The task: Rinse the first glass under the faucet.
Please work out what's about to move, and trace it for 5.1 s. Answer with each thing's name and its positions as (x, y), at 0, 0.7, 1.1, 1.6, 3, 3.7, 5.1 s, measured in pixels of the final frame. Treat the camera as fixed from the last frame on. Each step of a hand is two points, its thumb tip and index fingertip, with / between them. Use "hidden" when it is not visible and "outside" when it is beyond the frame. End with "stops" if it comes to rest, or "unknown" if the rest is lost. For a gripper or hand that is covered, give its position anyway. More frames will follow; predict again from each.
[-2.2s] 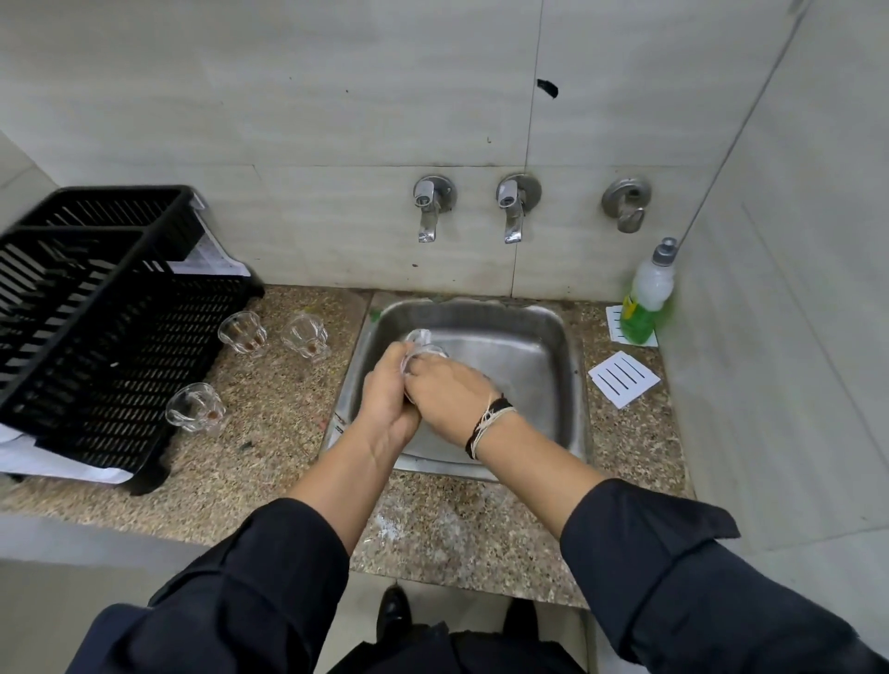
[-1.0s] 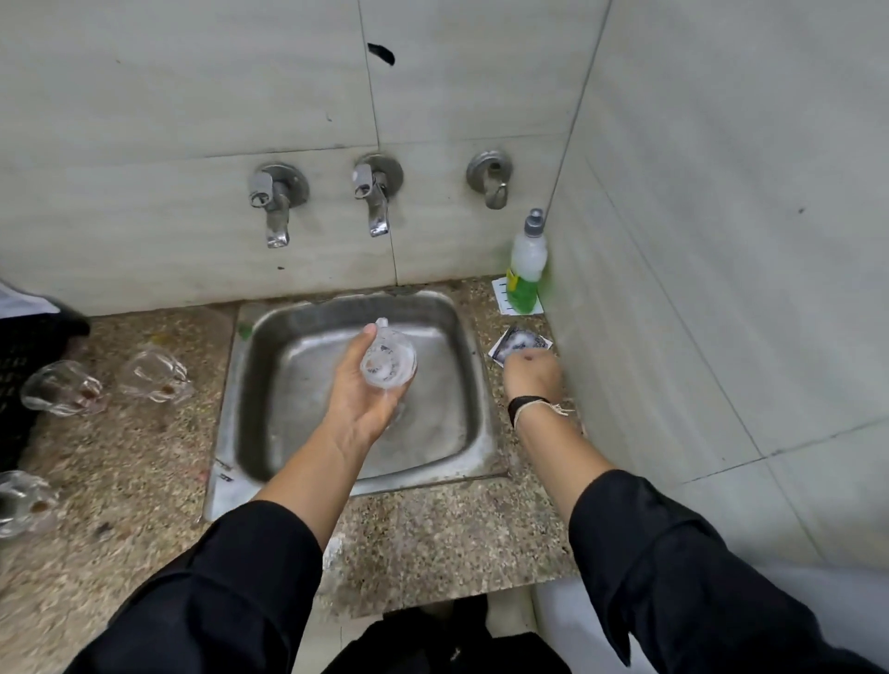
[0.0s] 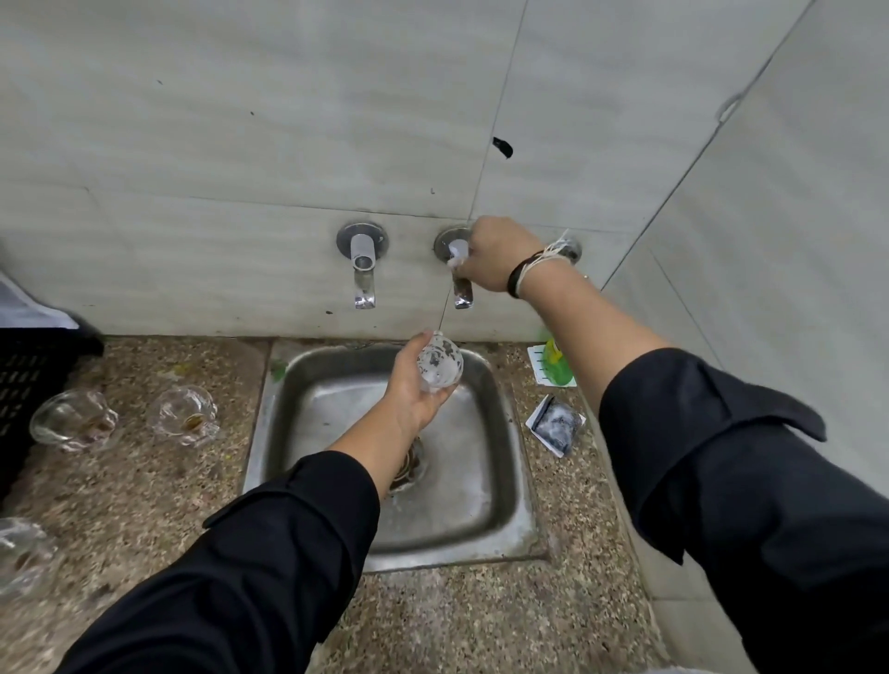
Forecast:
small clear glass cup: (439, 364) (446, 357) (427, 362) (424, 346) (447, 352) (430, 337) (416, 343)
left hand: (439, 333)/(446, 345) (442, 330)/(459, 345) (428, 319)/(451, 349) (410, 304)/(424, 330) (439, 323)/(455, 330) (413, 307)/(439, 324) (391, 329)/(421, 328)
right hand: (460, 255)/(484, 267) (454, 392)/(444, 380) (438, 354)/(446, 364) (423, 312)/(428, 330) (447, 324)/(451, 326) (440, 323)/(427, 333) (440, 364)/(428, 327)

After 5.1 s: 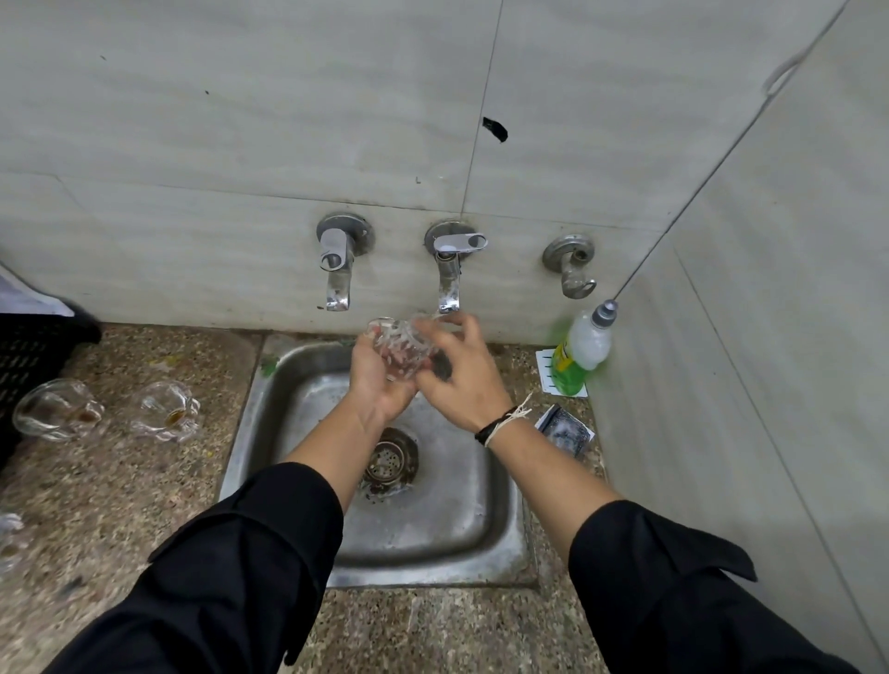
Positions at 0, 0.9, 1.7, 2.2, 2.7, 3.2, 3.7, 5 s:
small clear glass cup: (401, 347) (439, 344) (418, 331) (422, 332) (425, 329) (426, 332) stops
left hand: (380, 330)/(414, 329) (439, 332)/(431, 325) (437, 374)/(423, 318) (443, 367)/(425, 315) (445, 370)/(433, 316) (453, 371)/(438, 318) (457, 356)/(440, 314) (448, 370)/(432, 322)
right hand: (421, 374)/(411, 331) (440, 360)/(446, 347) (435, 393)/(407, 362) (441, 385)/(422, 358) (448, 386)/(420, 353) (446, 383)/(420, 353) (425, 352)/(421, 342) (424, 361)/(431, 363)

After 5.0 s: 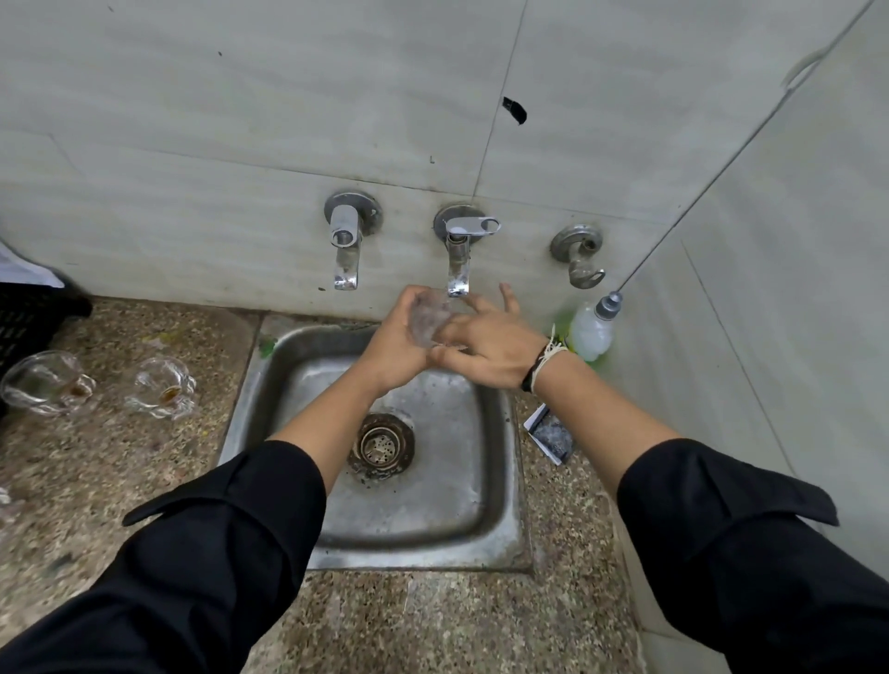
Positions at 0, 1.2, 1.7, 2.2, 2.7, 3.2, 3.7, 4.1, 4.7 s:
small clear glass cup: (436, 320) (424, 340) (430, 333) (467, 331) (449, 308) (442, 342) (434, 327) (432, 320) (432, 320)
left hand: (452, 355)/(437, 306) (415, 302)/(429, 335) (418, 308)/(432, 323) (464, 315)/(481, 322) (444, 320)/(452, 319) (442, 303)/(465, 330) (425, 305)/(438, 314) (424, 301)/(437, 307) (415, 305)/(435, 316)
right hand: (431, 344)/(436, 348) (423, 299)/(423, 304) (433, 303)/(434, 313) (475, 300)/(490, 314) (431, 306)/(461, 295) (457, 333)/(448, 334) (445, 386)/(419, 340) (446, 374)/(430, 333) (420, 385)/(411, 362)

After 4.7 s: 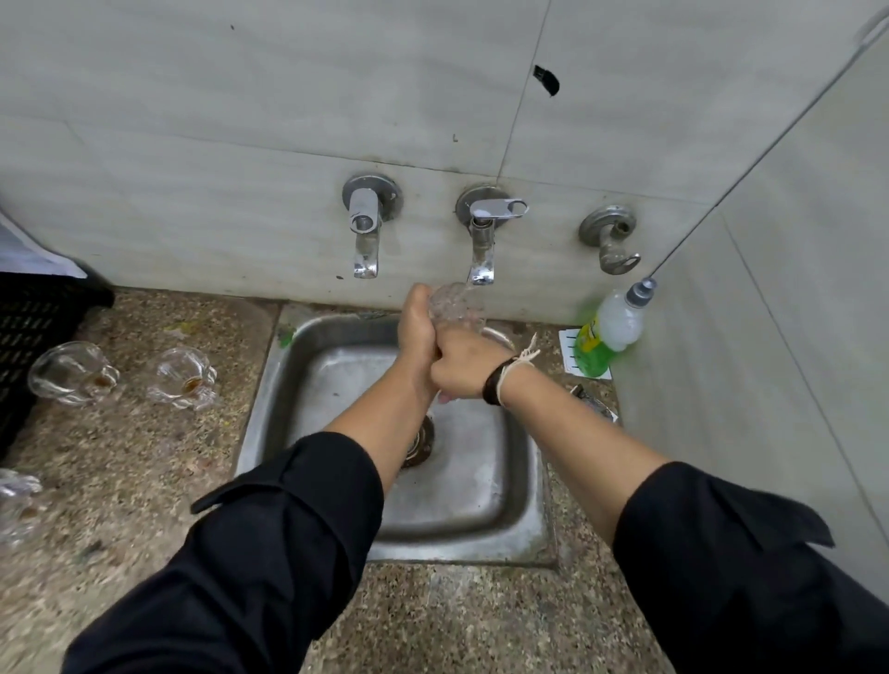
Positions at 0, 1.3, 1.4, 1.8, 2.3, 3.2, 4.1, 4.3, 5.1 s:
small clear glass cup: (454, 308) (449, 333) (457, 312) (448, 345) (451, 324) (456, 322) (466, 321) (471, 319) (468, 290)
left hand: (436, 293)/(457, 304) (447, 311)/(457, 327) (444, 300)/(458, 321) (459, 292)/(476, 319) (439, 282)/(441, 308) (446, 297)/(448, 310) (477, 288)/(459, 295) (483, 297)/(466, 318) (446, 298)/(450, 304)
right hand: (442, 376)/(432, 352) (478, 353)/(446, 338) (454, 350)/(443, 337) (463, 313)/(465, 332) (466, 290)/(453, 310) (474, 297)/(456, 327) (482, 294)/(463, 321) (496, 287)/(473, 317) (483, 297)/(503, 305)

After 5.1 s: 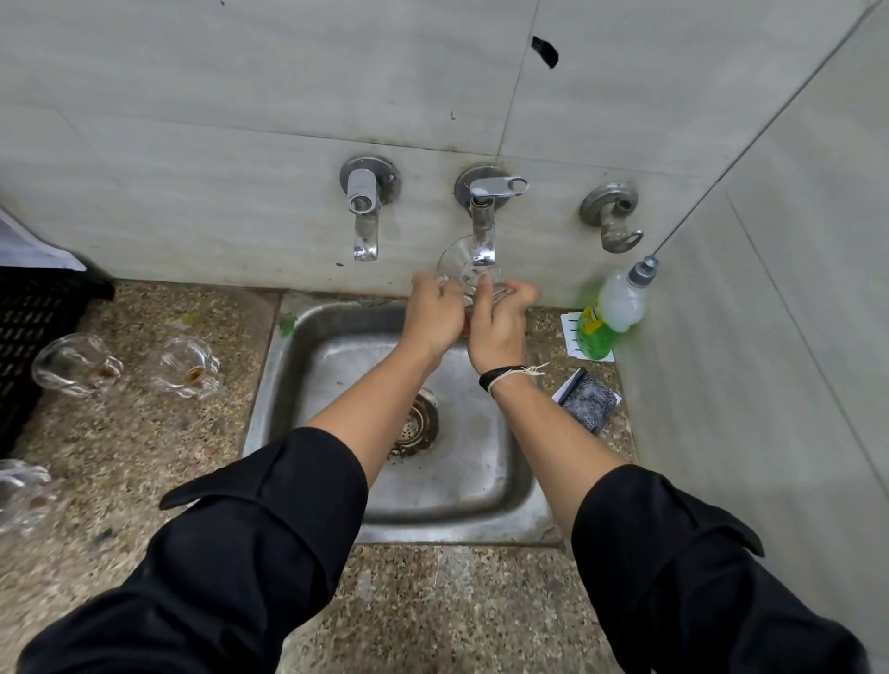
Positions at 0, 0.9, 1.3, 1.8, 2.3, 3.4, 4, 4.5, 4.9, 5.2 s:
small clear glass cup: (469, 272) (477, 287) (479, 290) (459, 297) (419, 283) (465, 287) (468, 281) (467, 292) (463, 292) (457, 282)
left hand: (447, 281)/(451, 287) (435, 269)/(447, 293) (446, 284)/(459, 302) (465, 260)/(464, 276) (400, 263)/(420, 271) (493, 311)/(436, 261) (496, 315)/(461, 262) (490, 329)/(468, 266) (485, 328)/(459, 269) (483, 324)/(457, 267)
right hand: (485, 279)/(505, 287) (481, 299)/(498, 309) (496, 303)/(507, 315) (483, 290)/(490, 304) (433, 293)/(437, 259) (496, 284)/(464, 280) (504, 316)/(496, 292) (493, 338)/(473, 320) (487, 331)/(457, 300) (485, 332)/(466, 318)

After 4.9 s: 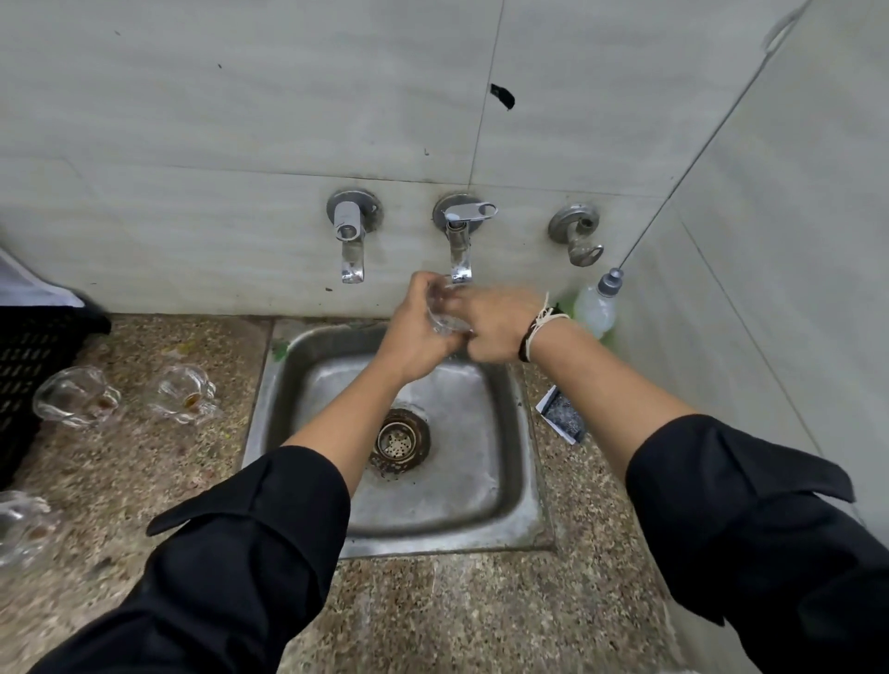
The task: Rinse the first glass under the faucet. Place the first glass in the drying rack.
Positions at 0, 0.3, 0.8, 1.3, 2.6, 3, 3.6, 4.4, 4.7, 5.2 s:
small clear glass cup: (444, 308) (438, 299) (441, 302) (443, 304) (431, 367) (316, 377) outside outside outside outside
chrome faucet lever handle: (469, 213) (469, 213) (469, 213) (463, 216) (455, 226) (455, 226) (455, 226) hidden hidden hidden
left hand: (467, 340)/(440, 288) (465, 337)/(438, 286) (466, 340)/(438, 287) (473, 330)/(436, 282) (382, 374)/(398, 375) (257, 385)/(258, 395) outside outside outside outside
right hand: (469, 342)/(440, 316) (467, 344)/(449, 332) (472, 354)/(446, 341) (480, 227)/(483, 202) (407, 343)/(447, 311) (268, 362)/(326, 305) outside outside outside outside

